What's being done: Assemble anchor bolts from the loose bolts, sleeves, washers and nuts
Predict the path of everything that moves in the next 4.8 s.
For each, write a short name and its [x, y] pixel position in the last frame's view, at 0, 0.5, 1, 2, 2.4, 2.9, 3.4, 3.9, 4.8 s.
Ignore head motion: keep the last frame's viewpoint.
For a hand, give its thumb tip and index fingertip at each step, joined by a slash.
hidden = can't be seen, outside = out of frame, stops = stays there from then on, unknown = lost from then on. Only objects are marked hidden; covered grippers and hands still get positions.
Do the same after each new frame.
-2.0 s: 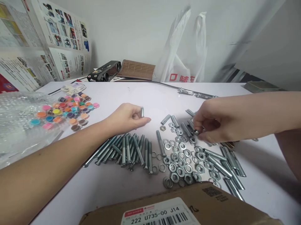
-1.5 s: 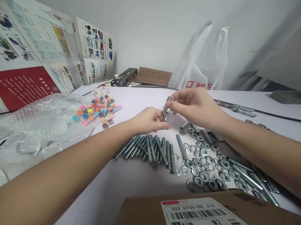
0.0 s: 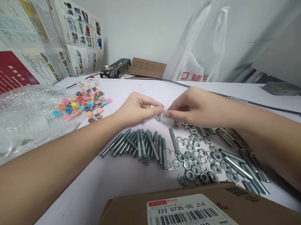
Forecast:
flat washer: hidden hidden hidden hidden hidden hidden [171, 139] [165, 108] [162, 108]
right hand: [168, 119]/[177, 124] [186, 141]/[202, 139] [183, 140]/[193, 142] unknown

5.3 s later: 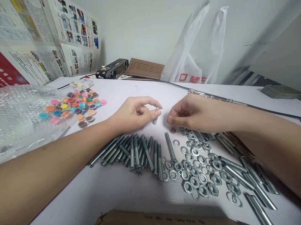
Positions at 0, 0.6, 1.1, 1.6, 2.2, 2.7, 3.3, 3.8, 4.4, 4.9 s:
thin spring washer: hidden [160, 109] [156, 108] [157, 111] [155, 112] stops
small hex nut: hidden hidden hidden hidden hidden hidden [170, 118] [173, 122] [178, 129] [178, 129]
left hand: [162, 112]/[159, 110] [160, 119]/[159, 113] [161, 116]/[161, 116] [162, 119]/[162, 116] [162, 119]/[159, 117] stops
right hand: [171, 124]/[176, 129] [162, 107]/[159, 109] [156, 107]/[157, 110] [158, 104]/[163, 111] [178, 127]/[189, 128] [177, 129]/[188, 129] [174, 118]/[166, 124] [180, 124]/[186, 132] unknown

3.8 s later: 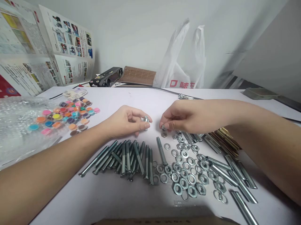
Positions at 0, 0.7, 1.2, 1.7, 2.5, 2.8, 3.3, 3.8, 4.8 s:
steel bolt: [146, 127] [146, 126] [146, 125] [146, 126] [145, 123] [146, 122] [145, 120] [145, 121] [143, 125]
small hex nut: [164, 128] [169, 134] stops
hex nut: hidden hidden hidden [205, 189] [144, 120] [146, 118] [145, 118] [145, 119] hidden
left hand: [152, 127]/[151, 124] [153, 128]/[151, 125] [152, 127]/[151, 125] [154, 125]/[150, 124] [153, 130]/[147, 126] [154, 129]/[145, 126] [154, 128]/[142, 126] [153, 128]/[144, 126] [146, 126]/[143, 128]

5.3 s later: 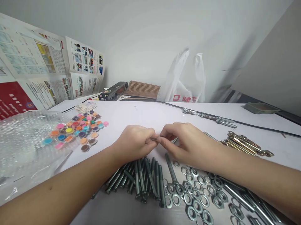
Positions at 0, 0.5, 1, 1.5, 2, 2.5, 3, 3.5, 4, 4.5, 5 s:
steel bolt: [154, 139] [160, 139] [194, 106] [203, 114] hidden hidden hidden hidden hidden hidden hidden
hex nut: hidden [162, 139] [197, 101] hidden hidden hidden hidden hidden hidden hidden hidden
left hand: [154, 139]/[147, 142] [154, 138]/[149, 141] [154, 133]/[152, 126] [154, 132]/[152, 128] [153, 132]/[152, 129] [151, 129]/[149, 135] [150, 132]/[150, 136] [159, 125]/[154, 132] [161, 132]/[152, 142] [159, 132]/[155, 138] [160, 133]/[153, 141]
right hand: [160, 140]/[166, 145] [159, 141]/[170, 148] [196, 107]/[199, 109] [209, 119]/[201, 117] [211, 117]/[204, 113] [179, 147]/[188, 154] [159, 175]/[174, 181] [177, 128]/[189, 134] [210, 134]/[216, 133] [207, 137]/[218, 133] [202, 128]/[213, 128]

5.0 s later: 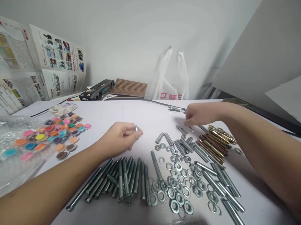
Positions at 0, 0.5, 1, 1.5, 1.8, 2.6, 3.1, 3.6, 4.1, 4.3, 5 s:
steel bolt: [136, 130] [141, 137] [141, 139] [141, 142] stops
steel sleeve: hidden [146, 127] [141, 127] [143, 137] [146, 137] [143, 136] [142, 135] [142, 134] [142, 134] [143, 135] [144, 136]
left hand: [145, 132]/[139, 141] [148, 140]/[137, 152] [149, 142]/[138, 152] [144, 136]/[146, 124] [146, 136]/[147, 130] [147, 136]/[143, 135] [147, 134]/[145, 132] [147, 133]/[146, 132] [146, 133]/[145, 132] [146, 134]/[145, 133] [147, 136]/[146, 137]
right hand: [186, 124]/[195, 124] [144, 120]/[147, 128] [140, 126]/[142, 130] [147, 141]/[143, 142] [148, 143]/[150, 145] [178, 184]/[178, 182] [173, 170]/[179, 174] [177, 173]/[178, 171] [180, 169]/[180, 174] [179, 171]/[177, 173] [170, 175]/[168, 176]

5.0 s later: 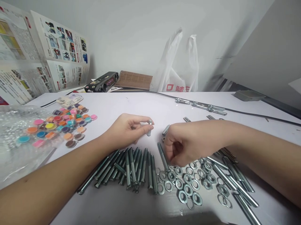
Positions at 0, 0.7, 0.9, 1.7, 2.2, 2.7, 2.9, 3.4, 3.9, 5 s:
flat washer: hidden hidden hidden [162, 139] [150, 123] [149, 124] stops
thin spring washer: hidden hidden hidden hidden hidden hidden [167, 170] [154, 137] [150, 122] [149, 124]
left hand: [153, 127]/[151, 128] [153, 126]/[152, 128] [153, 127]/[152, 128] [154, 127]/[153, 126] [153, 130]/[152, 125] [153, 131]/[151, 126] [154, 132]/[152, 125] [153, 131]/[151, 128] [155, 134]/[151, 129] [156, 133]/[150, 128]
right hand: [178, 166]/[175, 167] [181, 163]/[177, 162] [178, 166]/[176, 164] [166, 148]/[172, 149] [150, 123]/[162, 127] [177, 166]/[175, 170] [175, 164]/[177, 169] [159, 141]/[166, 144] [153, 123]/[164, 130] [204, 171]/[188, 167]

